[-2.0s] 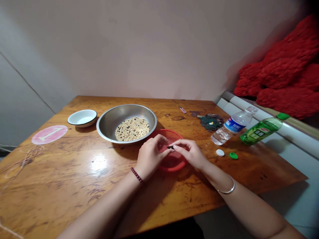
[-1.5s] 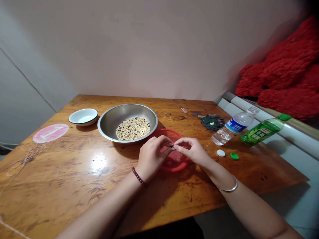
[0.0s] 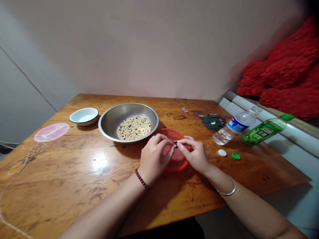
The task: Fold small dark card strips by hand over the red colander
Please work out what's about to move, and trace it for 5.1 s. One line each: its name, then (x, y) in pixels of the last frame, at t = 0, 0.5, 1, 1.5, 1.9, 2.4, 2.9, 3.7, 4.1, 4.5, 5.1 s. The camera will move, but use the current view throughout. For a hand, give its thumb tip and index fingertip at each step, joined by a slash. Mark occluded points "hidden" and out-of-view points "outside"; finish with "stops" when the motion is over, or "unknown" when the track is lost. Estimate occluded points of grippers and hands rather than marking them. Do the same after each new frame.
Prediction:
left hand: (173, 146)/(173, 146) (172, 145)/(171, 145) (177, 145)/(177, 146) (177, 145)/(177, 146) (172, 138)/(177, 144) (176, 148)/(176, 146) (175, 145)/(174, 144) (180, 148)/(179, 143) (176, 146)/(179, 140) (173, 145)/(178, 139) (172, 148)/(178, 142)

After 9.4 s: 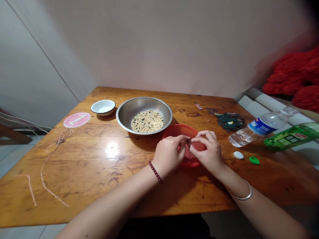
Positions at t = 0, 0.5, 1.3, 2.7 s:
left hand: (185, 144)/(190, 140) (183, 143)/(188, 139) (185, 144)/(189, 140) (185, 143)/(183, 139)

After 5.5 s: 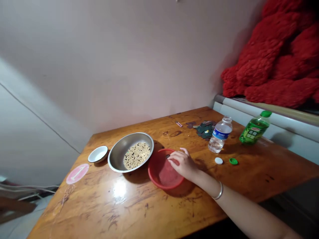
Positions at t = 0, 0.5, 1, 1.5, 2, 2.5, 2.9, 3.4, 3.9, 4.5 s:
small dark card piece: (168, 157) (170, 157) (168, 156) (167, 165) (167, 166) (169, 168) stops
right hand: (171, 161)/(169, 162) (170, 160)/(169, 161) (170, 160)/(169, 161) (169, 169)/(168, 170) (170, 170)/(168, 170) (171, 172)/(169, 171) stops

